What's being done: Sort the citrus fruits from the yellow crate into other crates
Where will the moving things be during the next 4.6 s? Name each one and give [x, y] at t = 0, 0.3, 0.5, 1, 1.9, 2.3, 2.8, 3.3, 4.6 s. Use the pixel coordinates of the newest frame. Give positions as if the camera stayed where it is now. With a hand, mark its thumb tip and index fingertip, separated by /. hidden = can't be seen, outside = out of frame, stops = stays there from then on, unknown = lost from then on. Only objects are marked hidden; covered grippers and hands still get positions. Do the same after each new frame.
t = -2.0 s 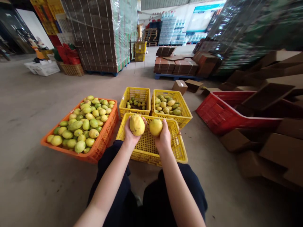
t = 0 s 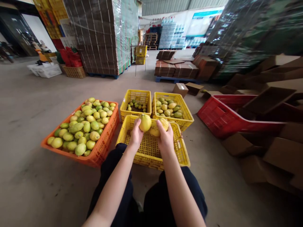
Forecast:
small yellow lemon: [145, 123] [143, 124] [143, 125] [140, 125] [138, 127] [138, 125] [138, 126] [139, 125] [141, 125]
large yellow lemon: [159, 127] [154, 133] [154, 132] [156, 130] [156, 130] [154, 131] [156, 132] [155, 130] [157, 126]
left hand: [140, 117]/[144, 117] [137, 120]/[141, 121] [137, 120]/[142, 121] [135, 119]/[139, 120] [131, 119]/[136, 120] [131, 118]/[138, 119] [130, 121]/[139, 120] [135, 119]/[140, 119] [136, 117]/[140, 117]
right hand: [157, 121]/[160, 120] [156, 124]/[156, 125] [155, 123]/[155, 125] [161, 121]/[157, 122] [161, 121]/[158, 122] [161, 125]/[156, 125] [161, 129]/[155, 125] [160, 125]/[155, 124] [159, 122]/[160, 118]

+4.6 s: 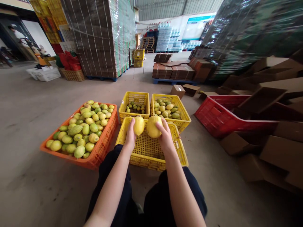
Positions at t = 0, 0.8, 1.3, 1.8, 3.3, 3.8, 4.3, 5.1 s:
small yellow lemon: [139, 125] [138, 129] [144, 153] [146, 97] hidden hidden hidden hidden
large yellow lemon: [154, 127] [158, 130] [172, 134] [183, 135] hidden hidden hidden hidden
large blemished green-yellow lemon: hidden hidden hidden hidden [163, 156] [163, 156] [159, 153] [200, 145]
left hand: [134, 118]/[138, 118] [132, 123]/[135, 119] [144, 144]/[143, 145] [146, 101]/[144, 101] [128, 143]/[126, 141] [129, 144]/[128, 141] [127, 142]/[125, 140] [129, 143]/[128, 142]
right hand: [155, 123]/[156, 118] [165, 127]/[160, 121] [178, 132]/[174, 126] [189, 133]/[185, 126] [169, 131]/[170, 132] [158, 153]/[158, 152] [157, 147]/[158, 147] [212, 139]/[198, 135]

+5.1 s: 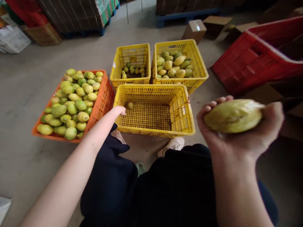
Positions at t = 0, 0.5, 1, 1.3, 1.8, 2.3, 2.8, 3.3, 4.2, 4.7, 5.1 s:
small bumpy yellow-green lemon: [130, 105] [133, 104] [136, 103] [141, 95] [138, 101] [130, 92] [136, 94] [137, 91] [152, 84] [148, 83] [146, 87]
large blemished green-yellow lemon: [233, 116] [194, 122] [168, 126] [169, 128] [182, 111] [171, 100] [158, 88] [158, 92] [170, 89] [174, 88] [171, 90]
left hand: [127, 116]/[126, 115] [136, 108]/[130, 104] [139, 106]/[133, 99] [142, 92]/[143, 91] [133, 90]/[141, 90] [124, 83]/[125, 76] [128, 84]/[129, 80] [124, 80]/[133, 78] [139, 74]/[152, 76] [137, 75]/[153, 79] [137, 80]/[150, 82]

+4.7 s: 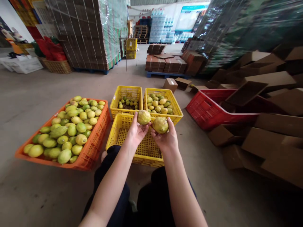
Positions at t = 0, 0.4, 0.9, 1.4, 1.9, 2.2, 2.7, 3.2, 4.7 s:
small bumpy yellow-green lemon: [143, 117] [142, 119] [137, 113] [147, 116] [145, 114] [141, 114] [138, 114] [140, 114] [146, 118]
large blemished green-yellow lemon: [160, 125] [159, 125] [162, 124] [166, 122] [166, 117] [158, 118] [154, 117] [156, 118] [161, 121]
left hand: [137, 111]/[147, 116] [136, 114]/[145, 117] [140, 112]/[133, 108] [156, 124]/[143, 109] [146, 116]/[141, 107] [135, 110]/[138, 110] [139, 112]/[136, 110] [134, 109]/[135, 110] [143, 119]/[145, 113]
right hand: [167, 117]/[158, 120] [164, 117]/[158, 119] [159, 120]/[167, 120] [156, 125]/[174, 117] [161, 125]/[174, 113] [162, 121]/[163, 118] [160, 120]/[160, 116] [158, 119]/[155, 116] [163, 120]/[161, 115]

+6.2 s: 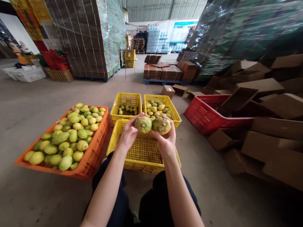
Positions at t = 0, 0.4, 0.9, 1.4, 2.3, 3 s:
small bumpy yellow-green lemon: [143, 124] [143, 124] [139, 125] [135, 123] [142, 148] hidden
large blemished green-yellow lemon: [161, 125] [161, 126] [152, 131] [152, 131] [170, 133] [179, 137]
left hand: [139, 129]/[144, 114] [140, 128]/[144, 115] [136, 116]/[143, 124] [128, 116]/[136, 118] [143, 140]/[145, 141] unknown
right hand: [152, 131]/[162, 118] [151, 130]/[161, 117] [155, 122]/[148, 129] [156, 123]/[151, 124] [176, 128]/[172, 124] [184, 130]/[182, 127]

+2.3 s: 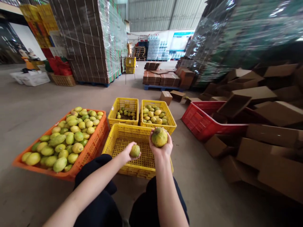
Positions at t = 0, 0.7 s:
large blemished green-yellow lemon: [159, 137] [168, 140]
right hand: [165, 132]/[161, 128] [172, 133]/[171, 131]

